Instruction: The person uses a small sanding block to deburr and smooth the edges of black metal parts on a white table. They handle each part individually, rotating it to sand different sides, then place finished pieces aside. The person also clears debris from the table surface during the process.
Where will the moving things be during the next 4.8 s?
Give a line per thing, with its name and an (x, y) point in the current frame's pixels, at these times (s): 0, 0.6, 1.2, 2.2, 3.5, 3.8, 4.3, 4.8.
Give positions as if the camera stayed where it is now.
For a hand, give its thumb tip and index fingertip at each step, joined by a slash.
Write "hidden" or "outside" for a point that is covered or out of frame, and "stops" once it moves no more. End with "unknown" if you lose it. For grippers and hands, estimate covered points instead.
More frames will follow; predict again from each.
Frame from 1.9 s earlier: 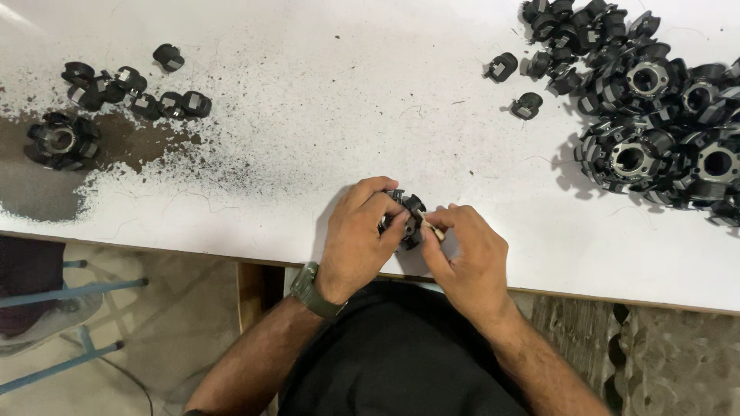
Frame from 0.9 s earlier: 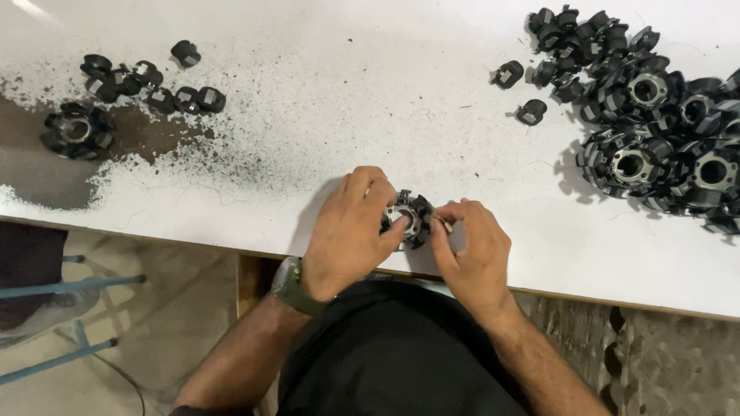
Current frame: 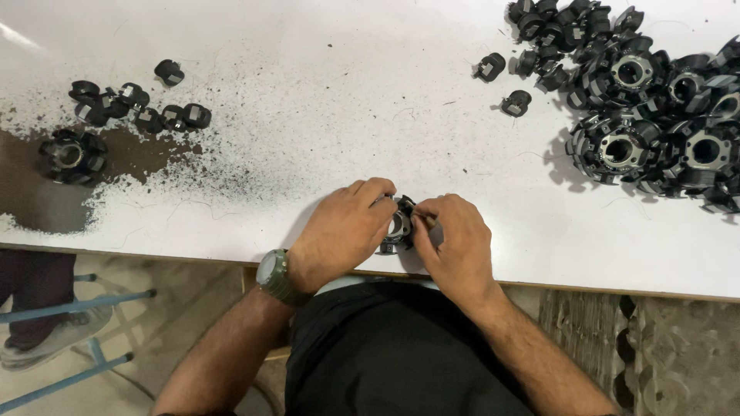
small blade tool with cream handle: (423, 222) (422, 232) (423, 232) (420, 238) (568, 186) (559, 200) (420, 233) (420, 246)
black stator core with metal ring: (394, 224) (396, 227) (397, 227) (401, 228) (548, 191) stops
black stator core with metal ring: (73, 156) (73, 156) (73, 156) (73, 156) (374, 213) (389, 230) (382, 230) (397, 235)
left hand: (385, 221)/(390, 211) (383, 219)/(384, 208) (382, 220)/(381, 209) (386, 223)/(382, 214) (405, 234)/(372, 152) (409, 249)/(386, 207) (356, 244)/(351, 220) (392, 237)/(388, 221)
right hand: (417, 220)/(421, 211) (410, 231)/(411, 221) (412, 230)/(415, 221) (409, 229)/(411, 223) (563, 187)/(573, 188) (545, 206)/(565, 203) (412, 234)/(415, 225) (414, 246)/(418, 236)

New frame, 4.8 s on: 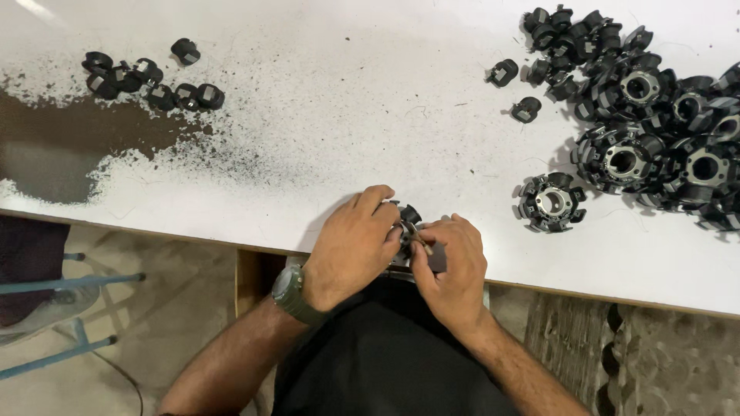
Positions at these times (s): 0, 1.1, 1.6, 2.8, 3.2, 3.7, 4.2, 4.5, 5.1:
small blade tool with cream handle: (423, 244) (425, 238) (422, 238) (425, 234) (420, 239) (423, 241) (422, 244) (418, 244) (485, 174)
black stator core with metal ring: (400, 232) (395, 231) (397, 230) (397, 236) (396, 237) (400, 238) (399, 238) (400, 238) (476, 168)
left hand: (396, 233)/(393, 218) (395, 232)/(390, 229) (398, 230)/(394, 227) (388, 235)/(390, 222) (389, 222)/(387, 216) (388, 228)/(388, 218) (385, 229)/(385, 219) (386, 229)/(383, 221) (224, 118)/(140, 100)
right hand: (416, 244)/(422, 234) (415, 239)/(419, 231) (417, 239)/(417, 231) (415, 229)/(420, 221) (413, 243)/(415, 231) (416, 241)/(416, 232) (411, 243)/(414, 233) (408, 241)/(410, 232) (482, 180)/(490, 174)

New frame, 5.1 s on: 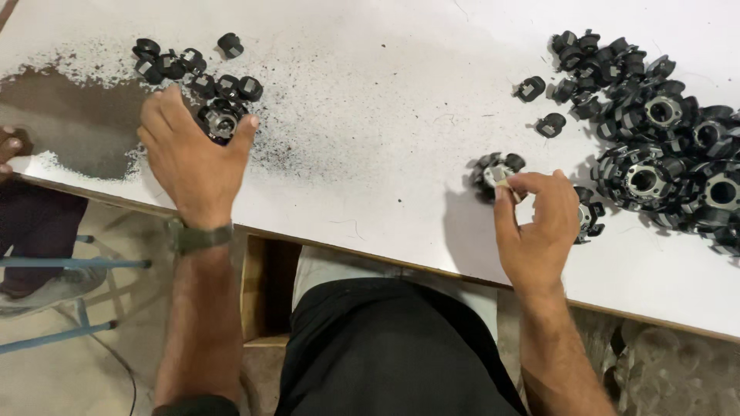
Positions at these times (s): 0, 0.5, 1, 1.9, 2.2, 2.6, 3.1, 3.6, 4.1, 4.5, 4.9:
small blade tool with cream handle: (506, 185) (483, 224) (446, 251) (445, 263) (445, 258) (443, 257) (448, 258) (443, 257) (451, 250) (449, 249) (441, 254)
black stator core with metal ring: (498, 178) (538, 150) stops
black stator core with metal ring: (223, 121) (345, 189) (411, 239) (415, 250) (415, 241) (417, 244) stops
left hand: (259, 113)/(183, 89) (358, 220)/(350, 137) (406, 253)/(412, 229) (414, 247)/(413, 236) (416, 243)/(416, 232) (416, 252)/(417, 244) (415, 246)/(410, 242) (418, 244)/(413, 240) (423, 227)/(423, 218) (408, 242)/(410, 235) (412, 230)/(415, 222)
right hand: (503, 191)/(511, 186) (483, 228)/(490, 221) (441, 254)/(449, 245) (435, 259)/(443, 253) (437, 258)/(444, 248) (435, 253)/(441, 245) (439, 258)/(447, 250) (434, 253)/(439, 247) (442, 247)/(448, 241) (438, 245)/(445, 238) (434, 257)/(438, 247)

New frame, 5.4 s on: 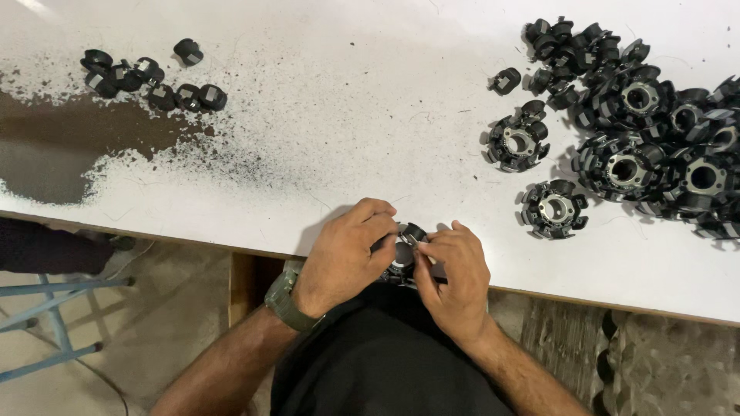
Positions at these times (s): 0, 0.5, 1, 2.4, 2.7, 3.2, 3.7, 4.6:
small blade tool with cream handle: (425, 254) (419, 254) (424, 247) (470, 239) stops
black stator core with metal ring: (554, 209) (554, 209) (554, 209) (529, 227) (537, 225) (467, 172) (597, 253) hidden
black stator core with metal ring: (517, 143) (517, 143) (517, 143) (509, 141) (448, 170) (450, 173) (572, 245) hidden
black stator core with metal ring: (401, 253) (398, 253) (398, 248) (557, 219) (571, 218) (482, 163) (638, 253) outside
small black bobbin: (533, 111) (533, 111) (533, 111) (523, 105) (470, 132) (477, 138) stops
left hand: (393, 239)/(395, 232) (392, 243)/(392, 237) (374, 226)/(373, 226) (522, 173)/(533, 117) (453, 213)/(468, 138) (440, 220)/(460, 131) (475, 235)/(500, 156) (366, 237)/(352, 187)
right hand: (418, 253)/(423, 246) (413, 253)/(418, 248) (412, 243)/(417, 234) (499, 248)/(525, 227) (503, 244)/(529, 224) (438, 202)/(461, 174) (559, 273)/(597, 258) outside

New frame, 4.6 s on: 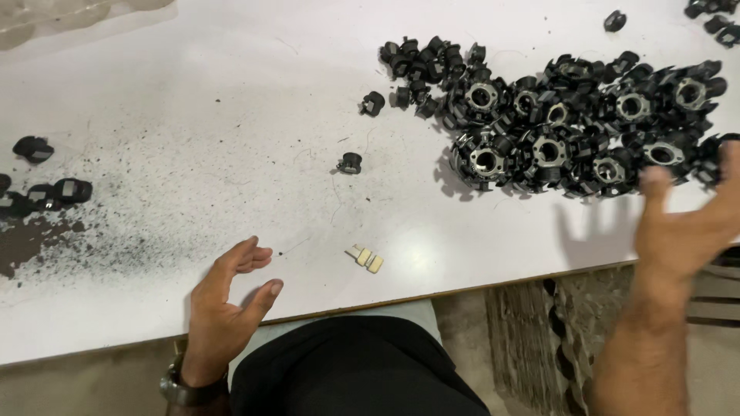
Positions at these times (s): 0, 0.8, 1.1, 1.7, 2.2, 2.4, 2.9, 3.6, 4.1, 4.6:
black stator core with metal ring: (723, 158) (723, 158) (723, 158) (723, 158) outside outside hidden hidden hidden hidden
pile of black stator cores: (575, 128) (601, 125) (645, 112) (670, 99) (679, 98) (687, 96) (687, 96) (694, 81) (668, 49) (668, 49)
stack of black stator cores: (476, 103) (476, 103) (476, 103) (476, 103) (476, 103) (476, 103) (526, 104) (595, 60) (594, 54) (594, 54)
bunch of small black bobbins: (425, 72) (425, 72) (425, 72) (425, 72) (425, 72) (425, 72) (425, 72) (425, 72) (443, 65) (518, 20)
left hand: (282, 282)/(253, 238) (270, 295)/(246, 255) (259, 300)/(233, 263) (256, 305)/(237, 265) (267, 292)/(240, 257) (266, 295)/(240, 258) (276, 300)/(254, 259) (284, 296)/(261, 258) (287, 301)/(266, 266) (289, 307)/(269, 278)
right hand: (627, 170)/(712, 143) (507, 180)/(553, 124) (556, 159)/(606, 102) (648, 193)/outside (663, 155)/outside (552, 129)/(645, 69) (494, 134)/(526, 76) (524, 63)/outside (359, 115)/(356, 85) (457, 20)/outside

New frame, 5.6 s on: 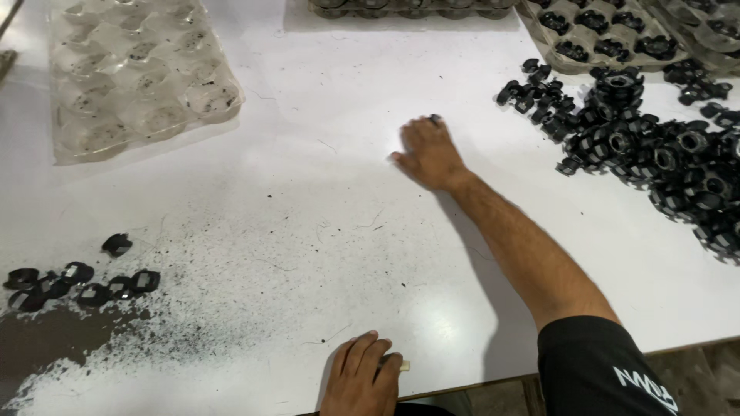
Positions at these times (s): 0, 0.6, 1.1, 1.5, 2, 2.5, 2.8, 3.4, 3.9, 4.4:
small blade tool with cream handle: (400, 364) (415, 403) hidden hidden hidden hidden outside (310, 324) (338, 328) (430, 301)
bunch of small black bobbins: (83, 281) (83, 281) (83, 281) (83, 281) (83, 281) (83, 281) (83, 281) (92, 264) (211, 217) (332, 222)
left hand: (396, 373)/(396, 360) (417, 413)/(416, 402) outside unknown
right hand: (387, 153)/(399, 127) (516, 247)/(543, 216) (334, 144)/(359, 114) outside/(146, 375) (387, 275)/(405, 225) outside outside (340, 351)/(332, 314) (347, 336)/(343, 322) (431, 311)/(430, 298)

